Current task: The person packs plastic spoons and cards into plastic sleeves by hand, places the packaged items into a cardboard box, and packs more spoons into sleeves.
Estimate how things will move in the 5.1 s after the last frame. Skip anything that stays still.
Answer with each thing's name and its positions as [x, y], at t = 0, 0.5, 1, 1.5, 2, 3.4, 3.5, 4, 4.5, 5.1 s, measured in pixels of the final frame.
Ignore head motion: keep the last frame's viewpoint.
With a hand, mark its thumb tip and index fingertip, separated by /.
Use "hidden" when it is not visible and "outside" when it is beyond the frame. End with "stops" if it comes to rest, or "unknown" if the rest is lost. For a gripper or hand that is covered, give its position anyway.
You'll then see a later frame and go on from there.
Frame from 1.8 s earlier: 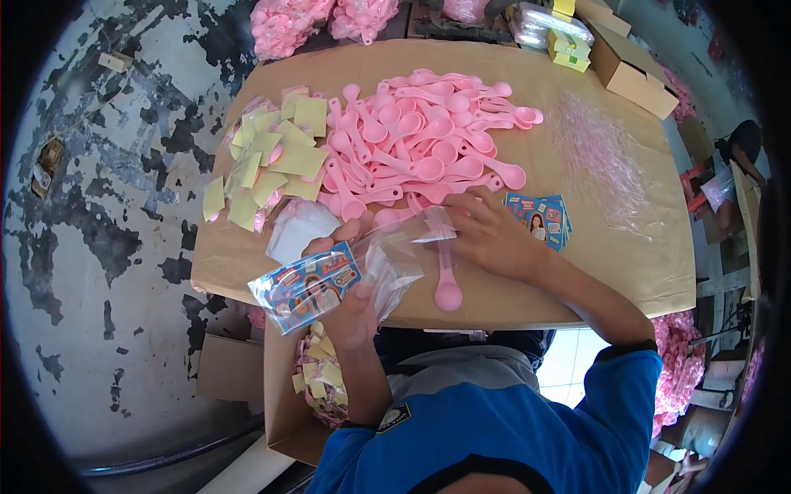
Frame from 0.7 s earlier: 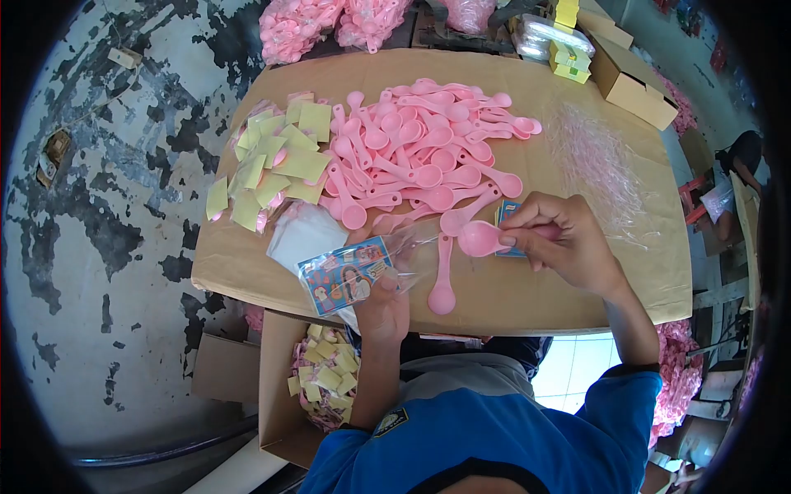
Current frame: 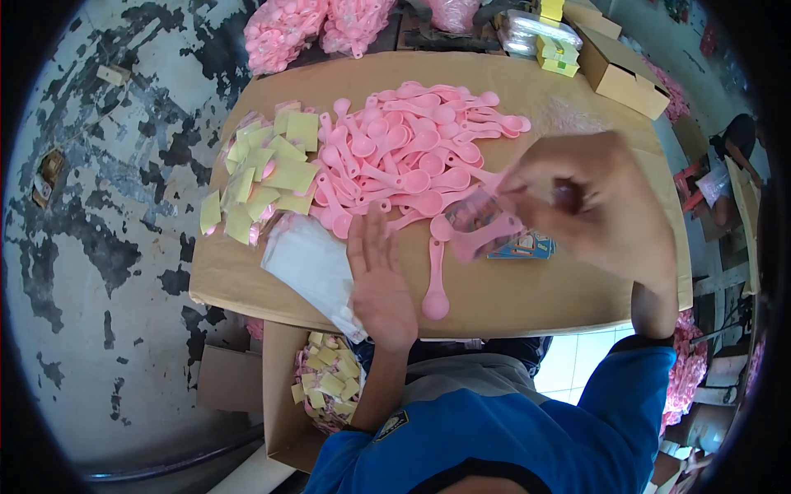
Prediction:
clear plastic sleeve with card: [480, 225] [490, 274] [501, 282] [509, 279] [492, 247] [500, 265] [499, 272] [418, 279] [207, 207] hidden
pink plastic spoon: [489, 232] [501, 266] [511, 271] [517, 277] [501, 237] hidden hidden hidden hidden hidden
bunch of yellow spoon packets: [241, 193] [241, 193] [241, 193] [241, 193] [241, 193] [241, 193] [241, 193] [241, 193] [241, 193] [238, 215]
left hand: [372, 281]/[356, 212] [495, 298]/[503, 266] [486, 240]/[478, 213] [489, 241]/[490, 212] [464, 202]/[476, 188] [476, 235]/[489, 226] [472, 238]/[484, 232] [416, 276]/[373, 246] [214, 208]/[192, 209] [221, 193]/[217, 192]
right hand: [530, 201]/[527, 194] [494, 209]/[480, 176] [504, 222]/[503, 207] [566, 186]/[569, 182] [534, 208]/[522, 184] [533, 241]/[523, 237] [534, 244]/[525, 243] [522, 230]/[514, 237] [259, 139]/[276, 111] [254, 243]/[220, 195]

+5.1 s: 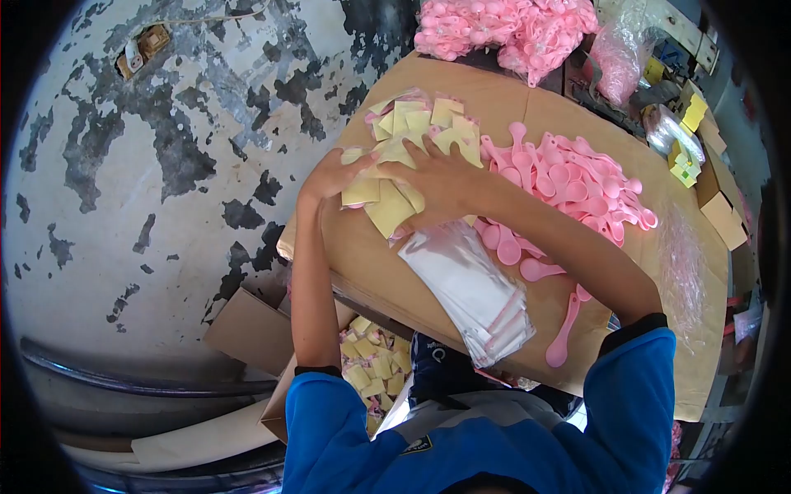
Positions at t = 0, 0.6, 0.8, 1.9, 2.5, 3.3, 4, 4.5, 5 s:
bunch of yellow spoon packets: [386, 188] [386, 185] [385, 179] [328, 180] [343, 385] hidden hidden hidden hidden
bunch of yellow spoon packets: [426, 128] [426, 128] [426, 128] [426, 128] [426, 128] [397, 162] [356, 147] [237, 169] [341, 393]
left hand: [379, 156]/[360, 150] [376, 153]/[362, 147] [369, 153]/[359, 148] [296, 160]/[321, 146] [298, 379]/[292, 379] [380, 104]/[384, 106] [344, 113]/[333, 99] [234, 135]/[210, 117] [296, 386]/[298, 380]
right hand: [405, 228]/[382, 159] [405, 224]/[383, 168] [415, 213]/[390, 163] [404, 164]/[349, 157] [330, 351]/[300, 330] [375, 160]/[386, 104] [344, 156]/[324, 103] [246, 200]/[190, 149] [306, 385]/[276, 369]

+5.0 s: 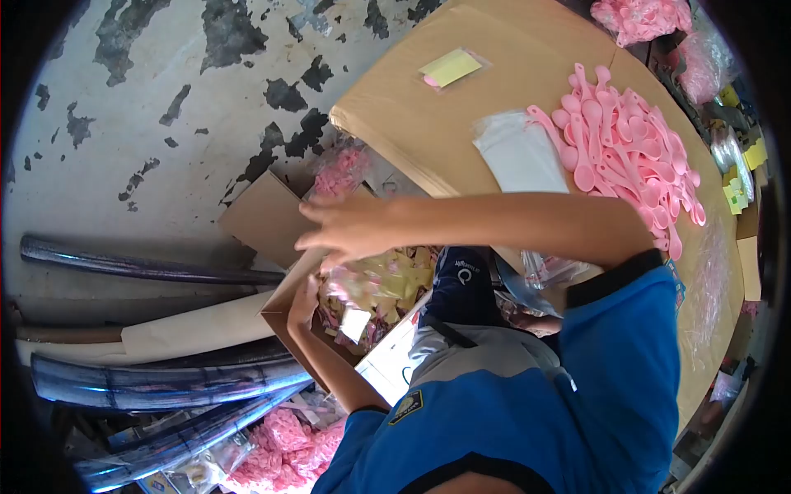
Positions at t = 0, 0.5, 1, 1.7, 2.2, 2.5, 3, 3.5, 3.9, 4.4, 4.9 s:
pink plastic spoon: [610, 282] [610, 282] [610, 282] [610, 282] [637, 252] [651, 232] hidden hidden hidden hidden hidden
stack of clear plastic sleeves: [529, 179] [529, 179] [529, 179] [529, 179] [529, 179] [529, 179] [529, 179] [529, 179] [541, 195] stops
left hand: [311, 275]/[313, 271] [490, 72]/[482, 45] [321, 227]/[309, 212] [524, 358]/[518, 354] [626, 301]/[631, 286] [645, 295]/[653, 279] [636, 312]/[653, 286] [546, 252]/[518, 187] [551, 237]/[525, 173] [463, 283]/[454, 260] [608, 178]/[607, 153]
right hand: [330, 269]/[300, 246] [582, 370]/[568, 347] [526, 370]/[525, 363] [546, 380]/[535, 399] [549, 378]/[543, 406] [546, 381]/[540, 411] [547, 384]/[537, 408] [546, 370]/[539, 396] [595, 413]/[578, 416] [615, 303]/[611, 284] [598, 342]/[594, 329]

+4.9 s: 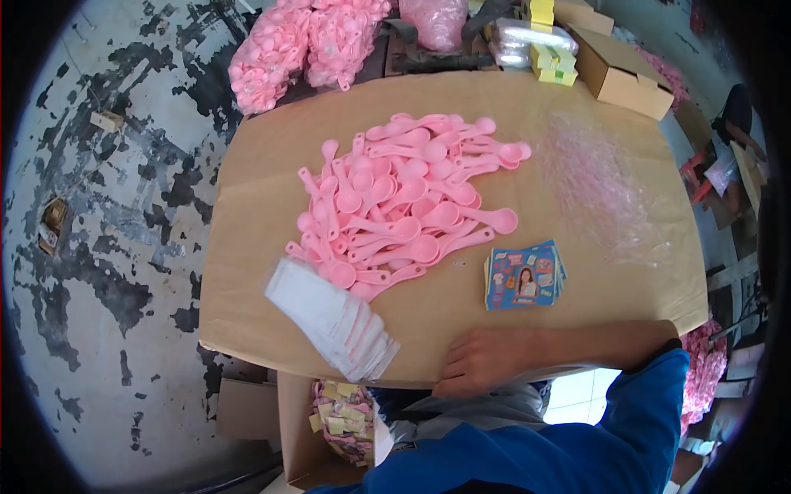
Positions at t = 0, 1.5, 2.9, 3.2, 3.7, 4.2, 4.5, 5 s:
left hand: [340, 277]/[329, 255] [373, 235]/[366, 218] [377, 239]/[370, 224] [376, 247]/[370, 232] [372, 260]/[366, 248] [367, 283]/[363, 271] [361, 303]/[357, 293] [340, 425]/[344, 423]
right hand: [457, 393]/[441, 388] [448, 393]/[444, 383] [448, 394]/[443, 384] [447, 391]/[440, 383] [513, 194]/[490, 185] [520, 202]/[501, 193] [559, 200]/[526, 188] [513, 168]/[500, 150]

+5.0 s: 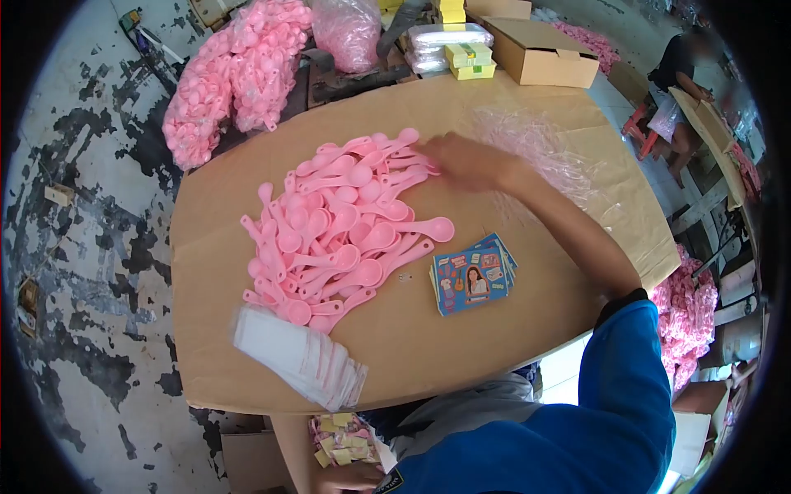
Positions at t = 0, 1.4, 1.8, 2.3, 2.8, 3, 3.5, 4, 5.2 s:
pile of pink plastic spoons: [337, 225] [333, 237] [331, 258] [331, 244] stops
stack of clear plastic sleeves: [299, 358] [291, 352] [286, 355] [288, 356] [249, 329] [254, 337] stops
clear plastic sleeve: hidden hidden hidden hidden hidden hidden [235, 322] [255, 338] [353, 298]
blue picture card with yellow back: [471, 278] [471, 278] [471, 278] [471, 278] [471, 278] [471, 278] [471, 278] [471, 278] [417, 288]
left hand: [338, 454]/[342, 452] [347, 383]/[312, 364] [330, 384]/[298, 364] [217, 323]/[216, 310] [221, 334]/[202, 322] [239, 353]/[219, 342] [253, 361]/[240, 347] [264, 371]/[279, 331] [354, 303]/[352, 282]
right hand: [440, 173]/[425, 159] [299, 192]/[299, 175] [300, 218]/[307, 197] [343, 414]/[280, 393] [279, 363]/[247, 354] [247, 369]/[235, 333] [245, 313]/[247, 307] [293, 334]/[294, 324] [430, 296]/[422, 294]

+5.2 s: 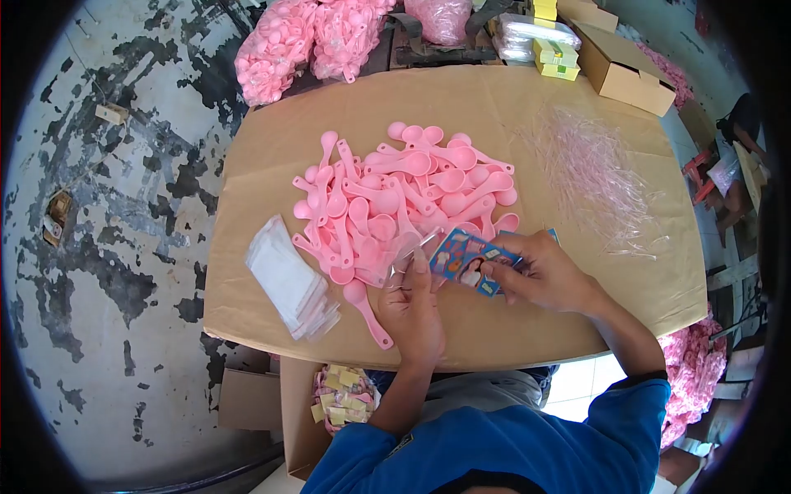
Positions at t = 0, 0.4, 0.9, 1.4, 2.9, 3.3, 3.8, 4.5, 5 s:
clear plastic sleeve: [413, 256] [459, 274] [430, 328] [395, 311] [407, 300] [414, 303] [400, 315] [505, 250] [472, 266]
blue picture card with yellow back: [473, 262] [448, 272] [389, 343] [362, 331] [377, 315] [381, 322] [365, 336] [458, 275] [472, 306]
pink plastic spoon: hidden hidden hidden [484, 225] [516, 262] [497, 281] [506, 283] [577, 243] [469, 279]
left hand: [413, 261]/[414, 240] [468, 281]/[456, 242] [461, 350]/[431, 294] [424, 322]/[385, 273] [435, 303]/[410, 251] [443, 301]/[418, 256] [427, 318]/[396, 264] [394, 334]/[406, 259] [498, 306]/[485, 260]
right hand: [488, 271]/[479, 267] [480, 281]/[472, 282] [476, 295]/[479, 284] [487, 233]/[489, 217] [529, 251]/[539, 221] [514, 258]/[516, 238] [521, 257]/[520, 236] [570, 240]/[587, 165] [493, 244]/[481, 180]

